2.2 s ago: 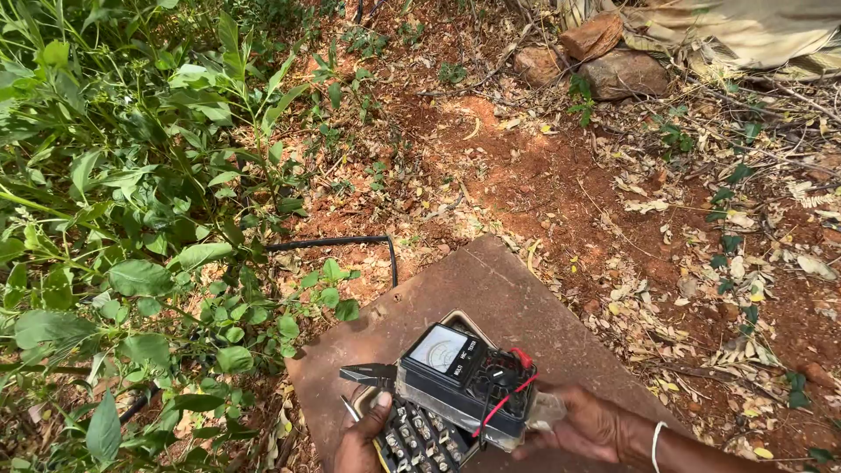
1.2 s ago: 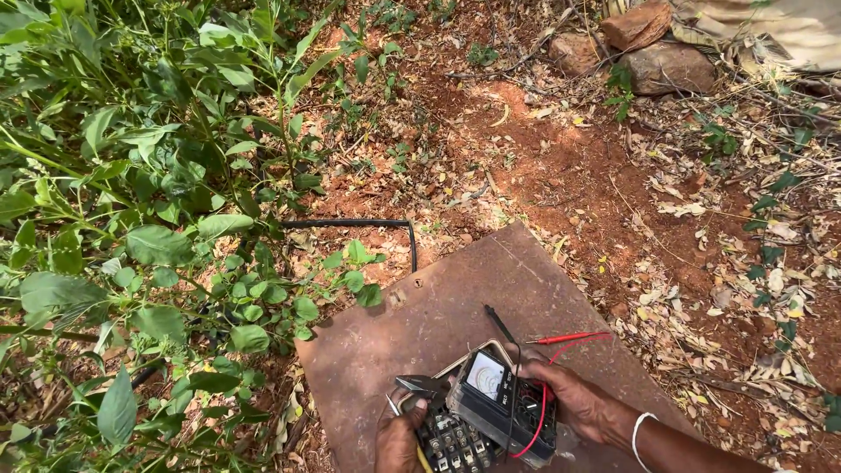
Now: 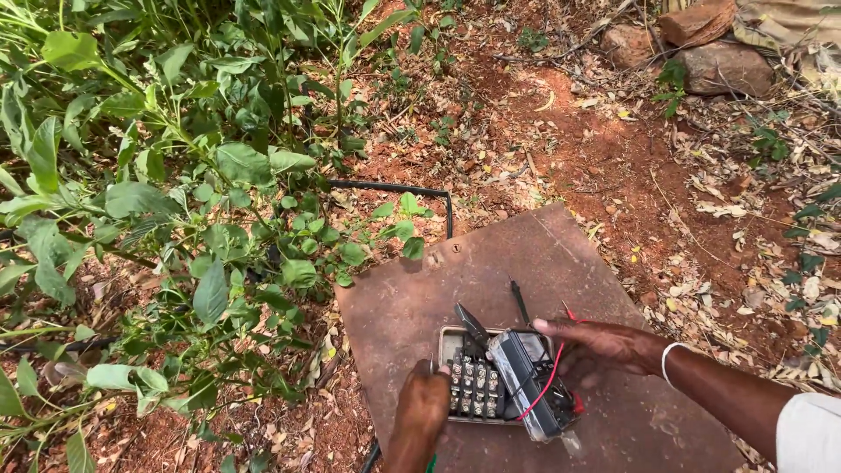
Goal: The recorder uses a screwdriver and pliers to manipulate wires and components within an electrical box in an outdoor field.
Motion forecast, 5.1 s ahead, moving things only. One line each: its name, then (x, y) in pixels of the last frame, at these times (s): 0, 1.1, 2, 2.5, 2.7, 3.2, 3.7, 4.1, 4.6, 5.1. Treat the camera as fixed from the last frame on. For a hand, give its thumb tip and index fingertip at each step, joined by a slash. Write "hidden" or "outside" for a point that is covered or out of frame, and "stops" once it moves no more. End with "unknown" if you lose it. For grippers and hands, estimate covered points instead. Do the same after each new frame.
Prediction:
pink-handled pliers: (477, 330) (497, 330) (497, 330) (497, 330) (497, 330) (497, 330) (497, 330) (497, 330) (497, 330) hidden
green and yellow screwdriver: (431, 462) hidden (475, 247) (450, 336) (453, 356) (462, 339) (492, 258) (508, 240) (525, 248) (508, 356)
black contactor block with metal terminals: (474, 389) (480, 405) stops
left hand: (442, 370)/(443, 372) (432, 401)/(438, 363) (471, 265)/(456, 247) (440, 294)/(433, 287) (459, 331)/(453, 325) (460, 325)/(460, 328) (464, 270)/(447, 240) (493, 264)/(474, 230) (530, 263)/(506, 229) (514, 336)/(497, 312)
right hand: (547, 326)/(546, 363) (608, 351)/(627, 368) (459, 315)/(448, 236) (445, 349)/(447, 322) (450, 366)/(446, 341) (473, 348)/(474, 332) (518, 273)/(514, 267) (525, 254)/(532, 257) (540, 267)/(531, 263) (484, 380)/(536, 346)

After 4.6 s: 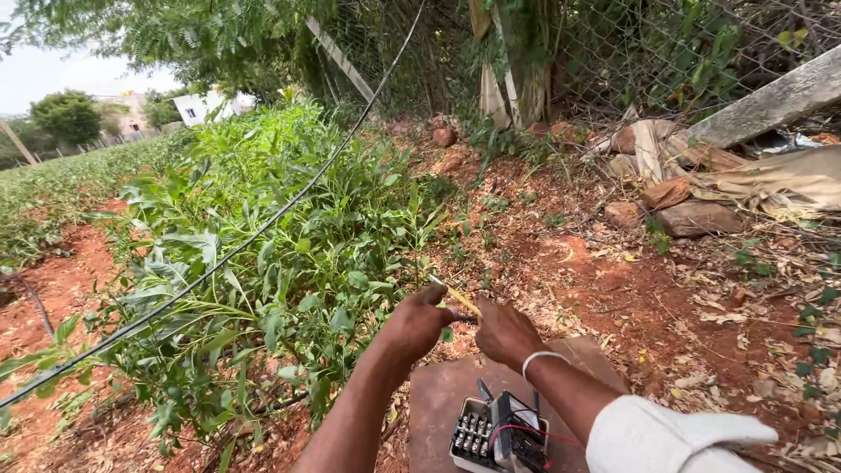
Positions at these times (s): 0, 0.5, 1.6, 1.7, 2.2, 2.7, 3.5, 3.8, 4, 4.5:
black multimeter with test leads: (520, 434) hidden (561, 283) (551, 273) (510, 344) (518, 379) stops
pink-handled pliers: (488, 393) hidden (454, 377) (454, 373) (442, 384) stops
green and yellow screwdriver: (473, 309) (483, 422) (564, 261) (556, 254) (514, 338) (452, 398) (445, 421) (448, 438) (445, 423) (436, 403)
black contactor block with metal terminals: (474, 435) (474, 435) (474, 435) (474, 435) (408, 414) (450, 436) (409, 434) (412, 431) (422, 437) (406, 434)
beige rectangular parts box: (489, 440) (489, 440) (489, 440) (489, 440) (423, 419) (451, 430) (419, 453) (427, 442) (428, 460) outside
left hand: (453, 315)/(440, 290) (466, 391)/(456, 372) (478, 455)/(460, 391) (483, 444)/(470, 386) (483, 464)/(488, 460) (438, 456)/(432, 409) (402, 432)/(408, 399) (413, 458)/(406, 435) (419, 423)/(412, 411) (391, 414)/(395, 390)
right hand: (487, 325)/(482, 322) (457, 447)/(513, 411) (553, 320)/(568, 256) (551, 316)/(563, 242) (494, 383)/(517, 314) (470, 405)/(461, 393) (438, 442)/(434, 422) (436, 466)/(426, 416) outside/(438, 397) (421, 469)/(443, 399)

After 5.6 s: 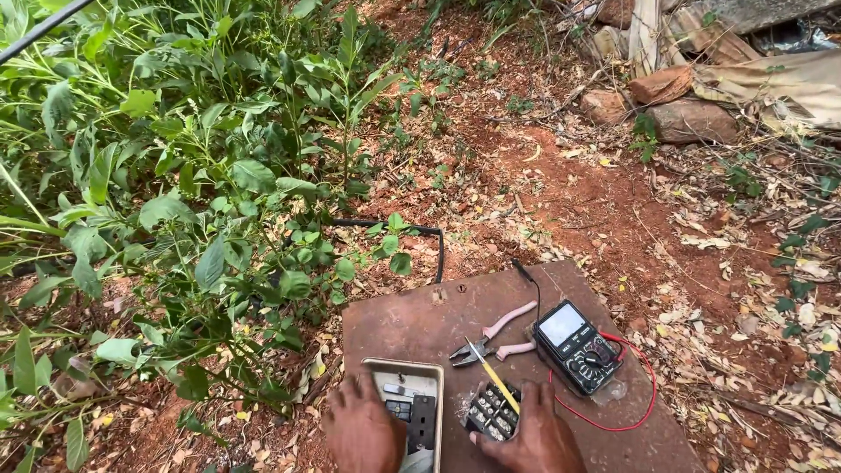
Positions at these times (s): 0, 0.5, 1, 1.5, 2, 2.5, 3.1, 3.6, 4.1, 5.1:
green and yellow screwdriver: (510, 399) (540, 382) (529, 365) (557, 350) (574, 354) (537, 360) (528, 360) (525, 357) (522, 358) (516, 363)
beige rectangular parts box: (401, 418) (414, 416) (420, 402) stops
left hand: (371, 409)/(358, 370) (427, 428)/(413, 380) (495, 440)/(472, 380) (471, 425)/(478, 360) (510, 455)/(469, 373) (511, 462)/(478, 381) (524, 452)/(475, 380) (525, 459)/(490, 374) (529, 461)/(491, 375) (516, 452)/(484, 376)
right hand: (476, 439)/(525, 383) (545, 394)/(541, 388) (537, 380)/(540, 369) (569, 346)/(579, 327) (595, 310)/(591, 296) (549, 312)/(535, 314) (541, 313)/(527, 326) (539, 310)/(526, 323) (536, 312)/(523, 320) (506, 320)/(508, 347)

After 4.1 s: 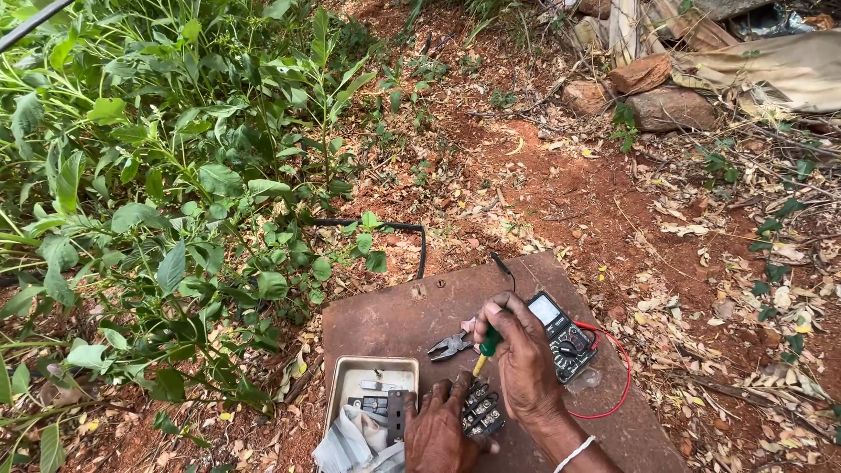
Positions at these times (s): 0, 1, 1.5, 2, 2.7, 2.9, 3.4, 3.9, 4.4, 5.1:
green and yellow screwdriver: (484, 355) (477, 360) (479, 339) (469, 344) (470, 351) (468, 353) (471, 348) (468, 354) (470, 343) (475, 340)
black contactor block with metal terminals: (478, 410) (482, 408) (478, 404) (476, 407) (473, 401) (473, 399) (470, 394) (467, 396) (472, 397) (476, 410)
left hand: (498, 456)/(461, 372) (488, 448)/(456, 373) (482, 442)/(456, 367) (479, 444)/(453, 367) (480, 441)/(451, 362) (483, 440)/(451, 362) (478, 423)/(466, 352) (465, 434)/(455, 356) (462, 378)/(465, 356) (481, 356)/(476, 348)
right hand: (496, 307)/(485, 316) (466, 316)/(470, 344) (463, 325)/(492, 335) (455, 351)/(483, 337) (465, 337)/(481, 319) (460, 343)/(475, 319) (467, 324)/(484, 310) (474, 336)/(475, 320) (481, 340)/(465, 330) (500, 344)/(469, 309)

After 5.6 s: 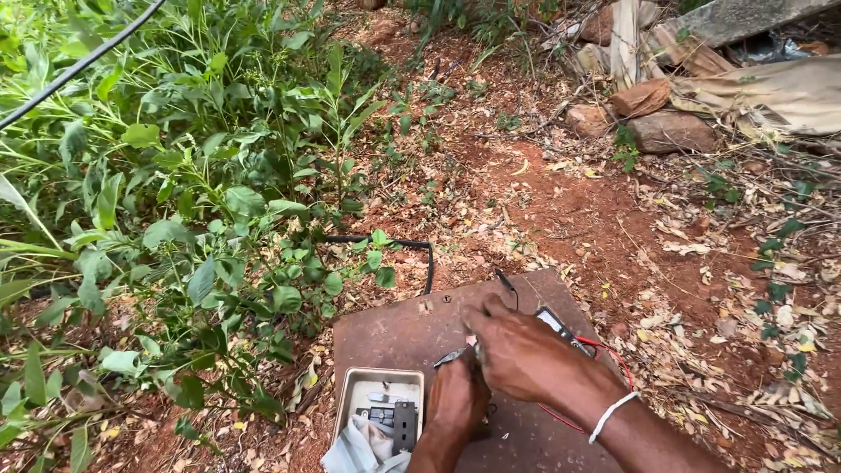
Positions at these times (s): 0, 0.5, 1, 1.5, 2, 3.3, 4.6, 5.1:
green and yellow screwdriver: (477, 351) (475, 340) (470, 335) (476, 333) (484, 332) (480, 353) (485, 361) (484, 359)
left hand: (476, 362)/(477, 360) (473, 364)/(474, 364) (471, 365)/(470, 343) (471, 373)/(475, 350) (476, 366)/(478, 360) (480, 373)/(479, 365) (467, 386)/(483, 369) (455, 391)/(477, 364)
right hand: (493, 352)/(474, 318) (478, 346)/(474, 312) (466, 334)/(476, 304) (466, 328)/(482, 289) (469, 327)/(500, 313) (493, 335)/(480, 322) (496, 352)/(491, 328) (490, 342)/(494, 333)

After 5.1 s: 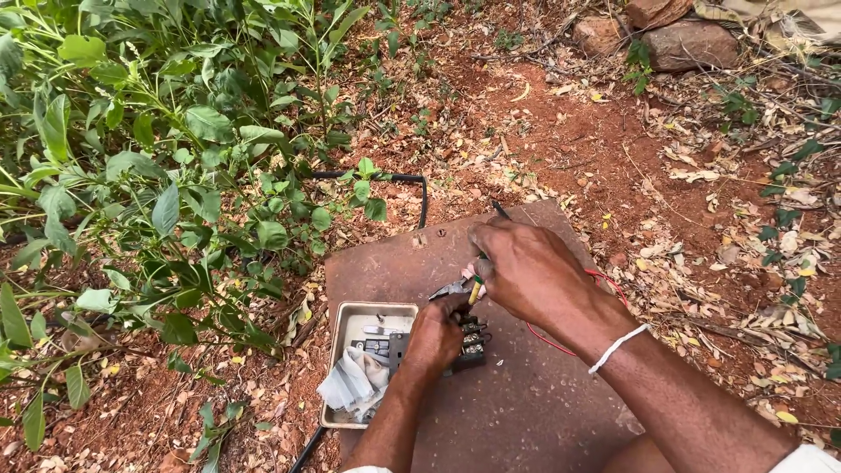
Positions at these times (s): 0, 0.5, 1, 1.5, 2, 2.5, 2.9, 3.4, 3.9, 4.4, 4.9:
green and yellow screwdriver: (476, 285) (472, 284) (469, 292) (475, 276) (472, 285) (475, 297) (477, 295) (476, 285) (473, 300) (467, 294) (464, 301)
left hand: (448, 321)/(471, 296) (453, 317)/(470, 295) (464, 307)/(472, 304) (483, 307)/(484, 301) (474, 313)/(478, 306) (472, 311)/(478, 300) (475, 308)/(475, 297) (468, 310)/(474, 311) (474, 309)/(473, 307) (466, 310)/(472, 305) (464, 309)/(469, 307)
right hand: (482, 268)/(486, 259) (470, 292)/(473, 259) (475, 268)/(492, 276) (469, 263)/(476, 248) (463, 277)/(470, 259) (484, 285)/(481, 275) (491, 288)/(483, 275) (466, 295)/(471, 251) (483, 271)/(494, 259) (486, 294)/(464, 261) (447, 281)/(479, 265)

